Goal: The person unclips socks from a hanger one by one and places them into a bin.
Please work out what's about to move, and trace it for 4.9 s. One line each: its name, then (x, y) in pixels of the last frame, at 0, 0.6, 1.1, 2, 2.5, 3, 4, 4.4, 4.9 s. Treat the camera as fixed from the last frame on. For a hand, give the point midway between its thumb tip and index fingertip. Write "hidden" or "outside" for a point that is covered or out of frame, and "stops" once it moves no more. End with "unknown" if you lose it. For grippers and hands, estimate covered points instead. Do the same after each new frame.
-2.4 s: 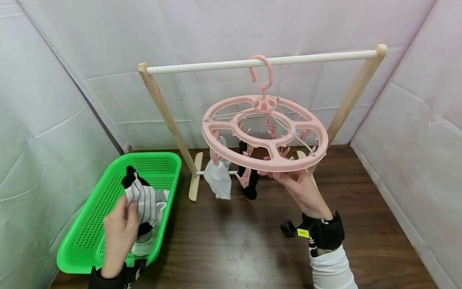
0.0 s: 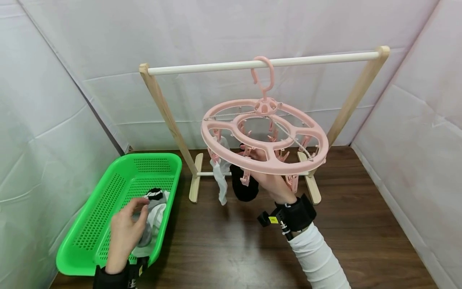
pink round clip hanger: (265, 135) (265, 137) (264, 137) (264, 137) (264, 138) (266, 137) (268, 136) (274, 136) (277, 137)
black sock: (245, 183) (245, 190) (246, 193) (247, 198) (243, 202) (230, 209) (179, 214) (167, 220) (148, 217)
left hand: (154, 202) (183, 201) (225, 196) (238, 196) (235, 199) (223, 206) (175, 205) (159, 205) (136, 203)
right hand: (242, 159) (245, 158) (255, 154) stops

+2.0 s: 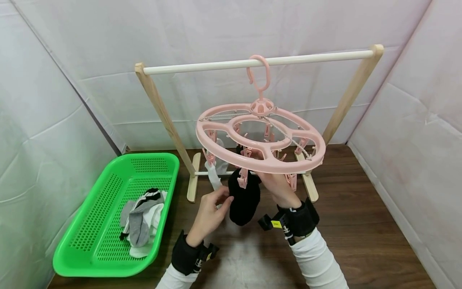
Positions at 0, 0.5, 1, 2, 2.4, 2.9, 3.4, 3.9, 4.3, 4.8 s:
pink round clip hanger: (261, 136) (261, 137) (262, 136) (265, 135) (270, 135) (273, 136) (274, 135) (276, 133) stops
black sock: (243, 197) (239, 201) (227, 209) (177, 214) (164, 220) (146, 218) (140, 216) (129, 210) (131, 222) (108, 245)
left hand: (236, 195) (232, 198) (221, 205) (172, 205) (156, 205) (133, 203) (126, 201) (118, 197) (128, 195) (171, 195)

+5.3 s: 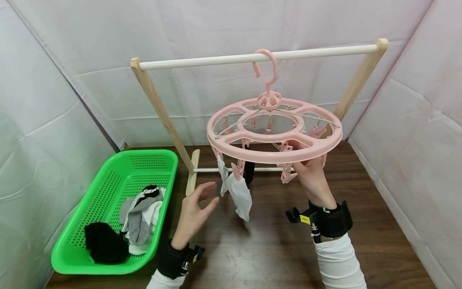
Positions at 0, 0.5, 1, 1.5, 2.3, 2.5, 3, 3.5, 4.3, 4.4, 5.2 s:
white sock: (240, 196) (245, 196) (248, 206) (254, 209) (260, 213) (262, 215) (264, 215) (264, 215) (259, 225) (256, 225) (240, 218)
left hand: (220, 189) (237, 187) (246, 206) (253, 212) (261, 216) (262, 218) (266, 220) (266, 220) (260, 224) (258, 225) (242, 220)
right hand: (285, 146) (283, 147) (284, 154) (278, 182) (267, 185) (266, 178) (255, 173) (253, 172) (259, 167) (260, 167) (274, 161)

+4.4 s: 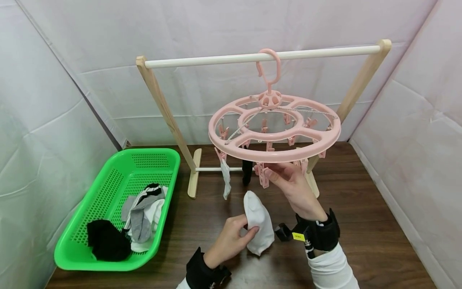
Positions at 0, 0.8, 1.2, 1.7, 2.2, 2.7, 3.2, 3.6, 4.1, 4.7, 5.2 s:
white sock: (258, 223) (242, 217) (232, 213) (218, 208) (207, 205) (194, 202) (168, 195) (149, 201) (124, 199) (127, 216) (127, 216)
left hand: (260, 224) (244, 219) (233, 212) (220, 207) (207, 203) (195, 200) (167, 194) (143, 190) (115, 189) (158, 184) (221, 180)
right hand: (263, 166) (277, 160) (288, 158) (292, 154) (296, 150) (302, 148) (305, 148) (304, 148) (302, 150) (297, 152) (297, 149)

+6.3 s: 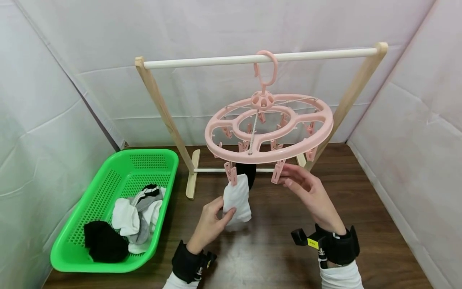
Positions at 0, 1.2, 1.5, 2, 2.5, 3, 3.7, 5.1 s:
white sock: (238, 201) (249, 211) (255, 213) (250, 211) (243, 209) (236, 212) (220, 215) (146, 193)
left hand: (238, 204) (252, 213) (257, 215) (252, 214) (236, 213) (229, 214) (216, 216) (147, 199)
right hand: (282, 172) (248, 176) (244, 174) (247, 175) (254, 173) (252, 175) (255, 174) (262, 161)

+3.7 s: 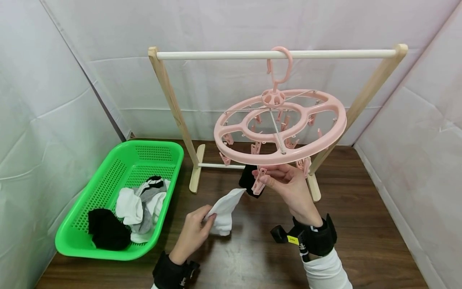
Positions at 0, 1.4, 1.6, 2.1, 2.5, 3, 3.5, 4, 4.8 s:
white sock: (224, 211) (152, 185) (141, 193) (142, 207) (143, 209) (142, 206) (132, 218) stops
black sock: (249, 179) (249, 179) (249, 179) (249, 179) (249, 179) (249, 179) (241, 179) (244, 186) (257, 189)
left hand: (219, 212) (152, 191) (141, 192) (128, 194) (135, 196) (143, 197) (173, 200) (218, 197) (252, 188)
right hand: (262, 172) (269, 159) (269, 158) (270, 154) (265, 151) (253, 150) (251, 149) (254, 155) (257, 158)

